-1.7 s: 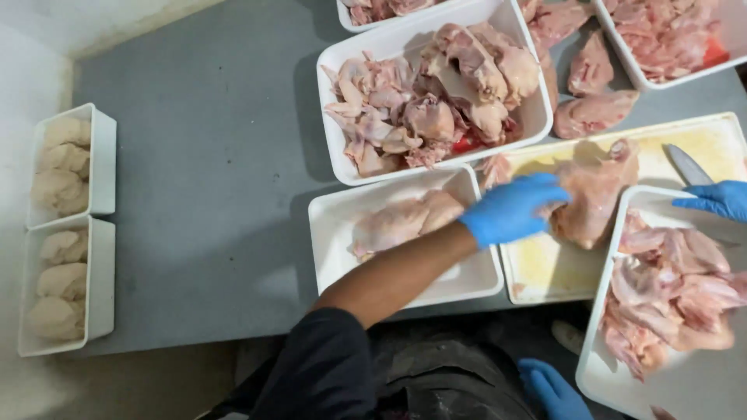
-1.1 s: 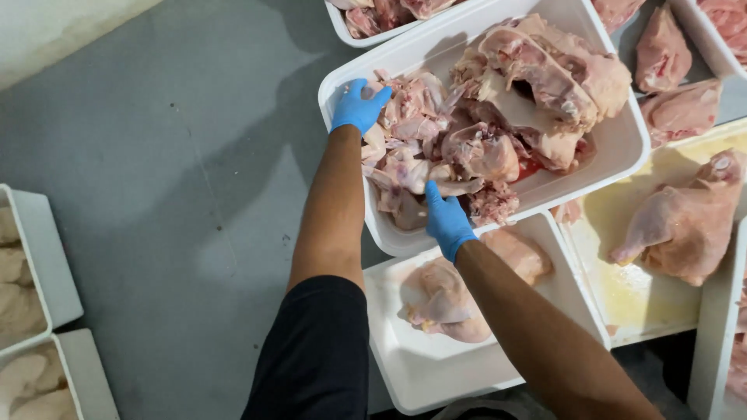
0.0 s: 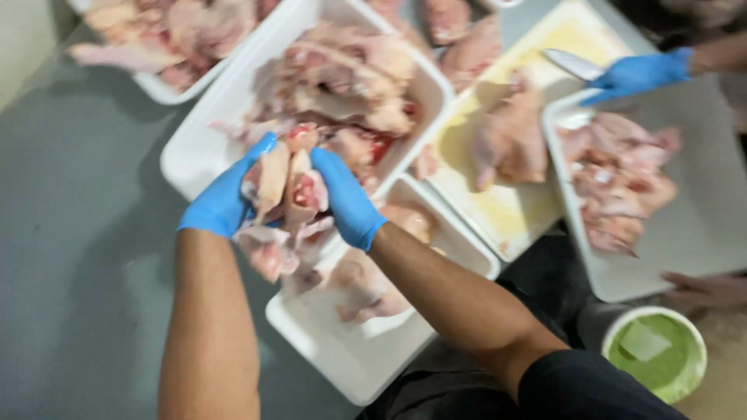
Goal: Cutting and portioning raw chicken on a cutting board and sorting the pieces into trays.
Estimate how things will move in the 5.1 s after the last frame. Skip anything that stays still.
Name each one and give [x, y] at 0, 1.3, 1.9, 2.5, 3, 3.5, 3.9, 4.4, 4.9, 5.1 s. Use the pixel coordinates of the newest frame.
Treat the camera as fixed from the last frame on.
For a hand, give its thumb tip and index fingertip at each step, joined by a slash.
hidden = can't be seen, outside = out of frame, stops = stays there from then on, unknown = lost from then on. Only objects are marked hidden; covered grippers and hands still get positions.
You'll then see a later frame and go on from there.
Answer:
handful of chicken wings: [287, 201] [623, 169] [623, 169] [623, 169] [623, 169] hidden hidden hidden hidden hidden
handful of chicken wings: hidden [294, 181] [300, 188] [282, 191] [494, 107] [643, 176] stops
small handful of chicken wings: hidden hidden hidden hidden hidden [313, 220] [295, 214] [271, 165] [252, 182] [277, 190]
left hand: [274, 150]/[296, 156] [263, 130]/[243, 116] [253, 154]/[258, 163] [240, 161]/[261, 159] [531, 52]/[513, 49] [556, 202]/[545, 180] [309, 221]/[288, 209] [320, 165]/[321, 128] [281, 160]/[261, 132] [290, 158]/[276, 140]
right hand: [306, 144]/[297, 159] [343, 231]/[330, 213] [301, 164]/[332, 167] [253, 151]/[263, 156] [622, 92]/[547, 82] [704, 210]/[711, 200] [448, 275]/[447, 244] [398, 256]/[403, 228] [322, 221]/[325, 211] [319, 207]/[331, 189]

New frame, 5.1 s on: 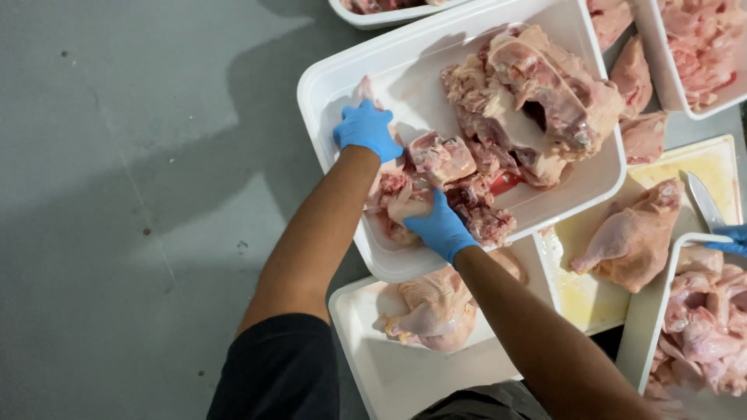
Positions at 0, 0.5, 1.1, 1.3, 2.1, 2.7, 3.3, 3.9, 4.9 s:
small handful of chicken wings: [391, 181] [412, 218] [562, 293] outside hidden hidden hidden hidden hidden
bony chicken scrap: hidden hidden hidden hidden [402, 200] [404, 203] [362, 164] stops
chicken back chunk: [441, 157] [441, 157] [441, 157] [441, 157] [441, 157] [441, 157] [405, 114] [343, 118] [343, 118]
single chicken wing: hidden hidden hidden hidden [552, 245] [552, 245] [552, 245] [537, 250] [693, 343]
left hand: [404, 148]/[392, 118] [419, 192]/[400, 176] [515, 235]/[511, 215] [671, 292]/[665, 255] [398, 221]/[402, 186] [381, 206]/[380, 191] [399, 123]/[411, 99] [514, 227]/[537, 200] [688, 320]/[731, 302]
right hand: [412, 215]/[423, 198] [414, 190]/[416, 183] [524, 240]/[502, 217] [668, 299]/[648, 264] [615, 321]/[628, 283] [446, 260]/[447, 211] [564, 323]/[560, 301] [542, 270]/[543, 252] [681, 365]/[680, 351]

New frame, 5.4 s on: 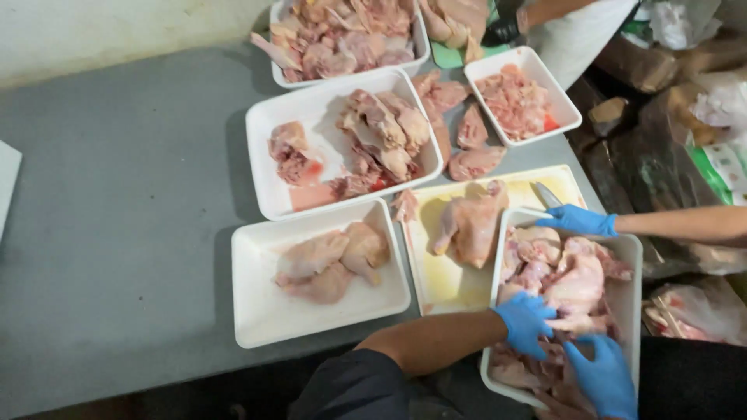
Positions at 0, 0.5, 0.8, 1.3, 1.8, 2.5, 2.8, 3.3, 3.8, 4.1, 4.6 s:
large kitchen knife: [547, 196] [547, 196] [547, 196] [547, 196] [568, 224] [608, 233] [611, 245] [588, 250] [600, 257] [582, 266] [567, 219]
chicken carcass section: [473, 223] [473, 223] [473, 223] [473, 223] [493, 228] [548, 238] [554, 240] [556, 233] [550, 239] [551, 242] [558, 239]
left hand: [551, 355]/[562, 330] [380, 307]/[388, 300] [363, 303]/[369, 294] [413, 271]/[418, 251] [471, 244]/[477, 227] [522, 232]/[531, 231] [528, 229]/[537, 230] [520, 229]/[530, 229] [510, 237]/[521, 234] [510, 238]/[522, 236] [520, 238]/[533, 237]

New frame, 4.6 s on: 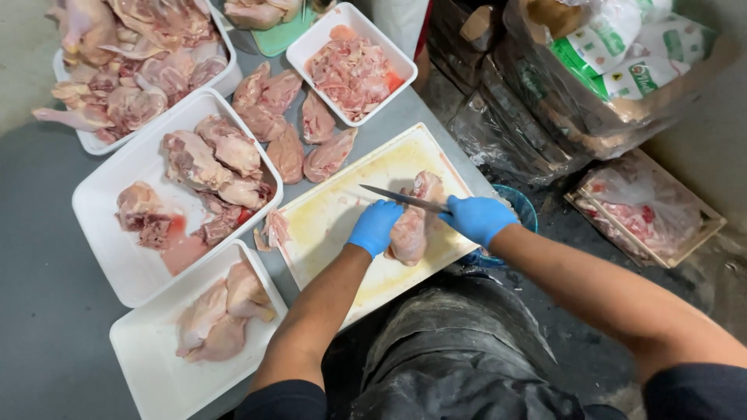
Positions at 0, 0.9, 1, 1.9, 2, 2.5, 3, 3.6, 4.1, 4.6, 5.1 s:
large kitchen knife: [409, 199] [409, 218] [412, 227] [401, 242] [390, 245] [389, 250] [411, 272] [471, 200] [404, 191] [418, 213] [399, 180]
chicken carcass section: [419, 212] [385, 189] [387, 197] [383, 191] [379, 189] [371, 195] [371, 195] [386, 191] [398, 214] [401, 213] [387, 210]
chicken leg quarter: hidden [369, 227] [371, 235] [370, 225] [380, 225] [331, 237] [198, 325] [205, 316] stops
left hand: [387, 223]/[397, 219] [347, 226]/[358, 216] [347, 227]/[358, 217] [352, 228]/[355, 215] [356, 231]/[359, 217] [324, 241]/[321, 246] [235, 272]/[206, 281] [398, 226]/[362, 199] [408, 244]/[374, 216] [406, 245]/[373, 215] [408, 206]/[398, 203]
right hand: [442, 216]/[458, 215] [428, 229]/[436, 229] [429, 234]/[437, 233] [408, 253]/[426, 259] [396, 250]/[409, 254] [409, 268]/[424, 271] [451, 297]/[459, 295] [507, 228]/[512, 229] [434, 198]/[450, 205] [438, 218]/[459, 228] [435, 198]/[452, 199]

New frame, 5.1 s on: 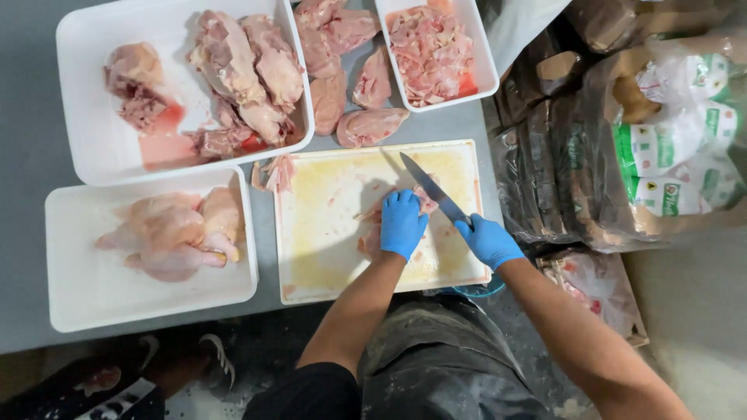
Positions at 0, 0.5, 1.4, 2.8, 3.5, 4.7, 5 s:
large kitchen knife: [434, 190] [440, 202] [460, 229] [434, 242] [449, 222] [441, 221] [463, 232]
chicken carcass section: [403, 210] [402, 227] [408, 220] [411, 228] [413, 232] [402, 221] [396, 216]
small chicken trimming: [423, 201] [426, 91] hidden hidden hidden hidden hidden
left hand: [424, 215]/[417, 208] [446, 112]/[421, 105] [407, 242]/[395, 197] [380, 243]/[378, 225] [415, 210]/[405, 218] [388, 248]/[372, 223] [386, 255]/[358, 230]
right hand: [459, 223]/[470, 230] [454, 233]/[466, 237] [491, 265]/[493, 266] [448, 265]/[465, 287] [467, 256]/[479, 264] [467, 257]/[474, 257] [486, 279]/[488, 264]

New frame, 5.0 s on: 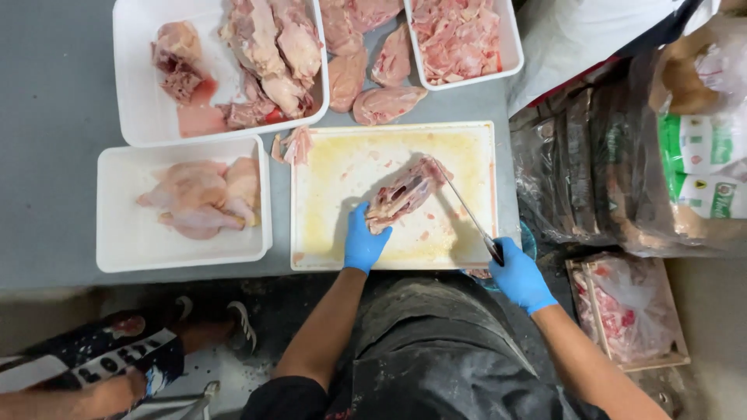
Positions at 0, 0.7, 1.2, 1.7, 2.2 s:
large kitchen knife: [469, 213] [461, 206] [575, 138] [437, 199] [448, 187]
chicken carcass section: [404, 194] [398, 198] [407, 202] [401, 209] [384, 211]
left hand: [392, 231]/[366, 205] [384, 217]/[386, 205] [395, 227]/[398, 212] [384, 228]/[385, 221] [337, 247]/[331, 237]
right hand: [488, 261]/[492, 247] [454, 272]/[461, 274] [441, 237]/[447, 246] [446, 251]/[458, 250] [460, 237]/[467, 239]

